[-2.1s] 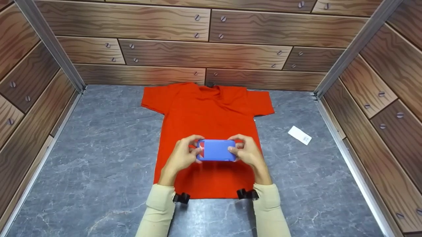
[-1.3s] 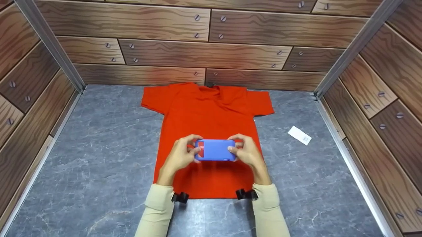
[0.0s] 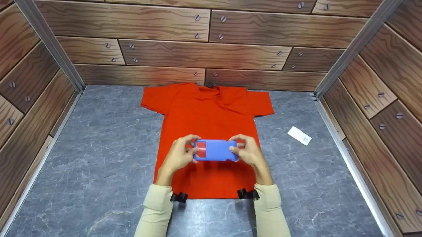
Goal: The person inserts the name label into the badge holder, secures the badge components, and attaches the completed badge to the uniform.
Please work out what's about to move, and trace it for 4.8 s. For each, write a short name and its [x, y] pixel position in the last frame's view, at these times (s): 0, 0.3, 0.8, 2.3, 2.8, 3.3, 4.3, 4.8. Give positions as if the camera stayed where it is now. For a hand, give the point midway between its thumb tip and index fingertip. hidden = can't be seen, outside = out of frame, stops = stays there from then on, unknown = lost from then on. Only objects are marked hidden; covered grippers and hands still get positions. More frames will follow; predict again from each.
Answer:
blue badge holder frame with clear window: [210, 150] [209, 150] [209, 150] [206, 150] [206, 150] [205, 149] [203, 148] [201, 146]
blue badge holder back cover: [222, 150] [222, 150] [222, 150] [225, 150] [226, 150] [227, 149] [232, 149] [236, 148]
left hand: [207, 147] [207, 147] [206, 147] [204, 147] [204, 147] [203, 147] [200, 146] [198, 145]
right hand: [235, 147] [236, 147] [236, 148] [238, 147] [239, 147] [241, 147] [246, 146] [250, 146]

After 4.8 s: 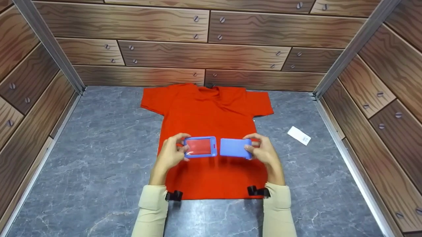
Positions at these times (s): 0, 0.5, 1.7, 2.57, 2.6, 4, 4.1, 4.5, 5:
blue badge holder back cover: [236, 148] [249, 147] [254, 146] [252, 145] stops
right hand: [250, 146] [261, 146] [269, 144] [268, 141] [269, 142] [308, 139] [308, 140] [306, 142] [302, 142]

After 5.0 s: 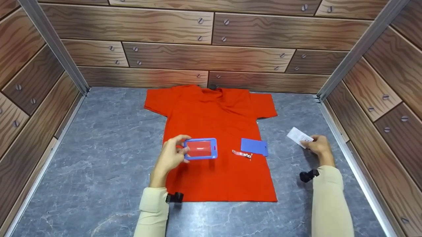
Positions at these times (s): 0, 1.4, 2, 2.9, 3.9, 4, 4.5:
blue badge holder frame with clear window: [200, 149] [202, 149] [206, 151] [207, 151] stops
white name label: [300, 138] [264, 140] [253, 145] [247, 148] [236, 149] [236, 149] [232, 150]
left hand: [198, 147] [199, 147] [203, 148] stops
right hand: [305, 145] [273, 142] [264, 146] [257, 150] [247, 149] [247, 149] [244, 151]

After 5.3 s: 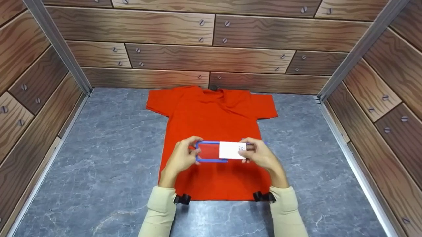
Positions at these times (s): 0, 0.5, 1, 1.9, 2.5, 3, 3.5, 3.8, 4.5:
blue badge holder frame with clear window: [212, 151] [212, 151] [213, 151] [216, 152] [216, 153] [218, 153] stops
white name label: [232, 151] [230, 151] [230, 152] [228, 153] [226, 153] [225, 153] [223, 154] stops
left hand: [209, 148] [210, 148] [211, 148] [212, 149] [214, 149] [215, 150] stops
right hand: [244, 152] [241, 153] [241, 153] [239, 154] stops

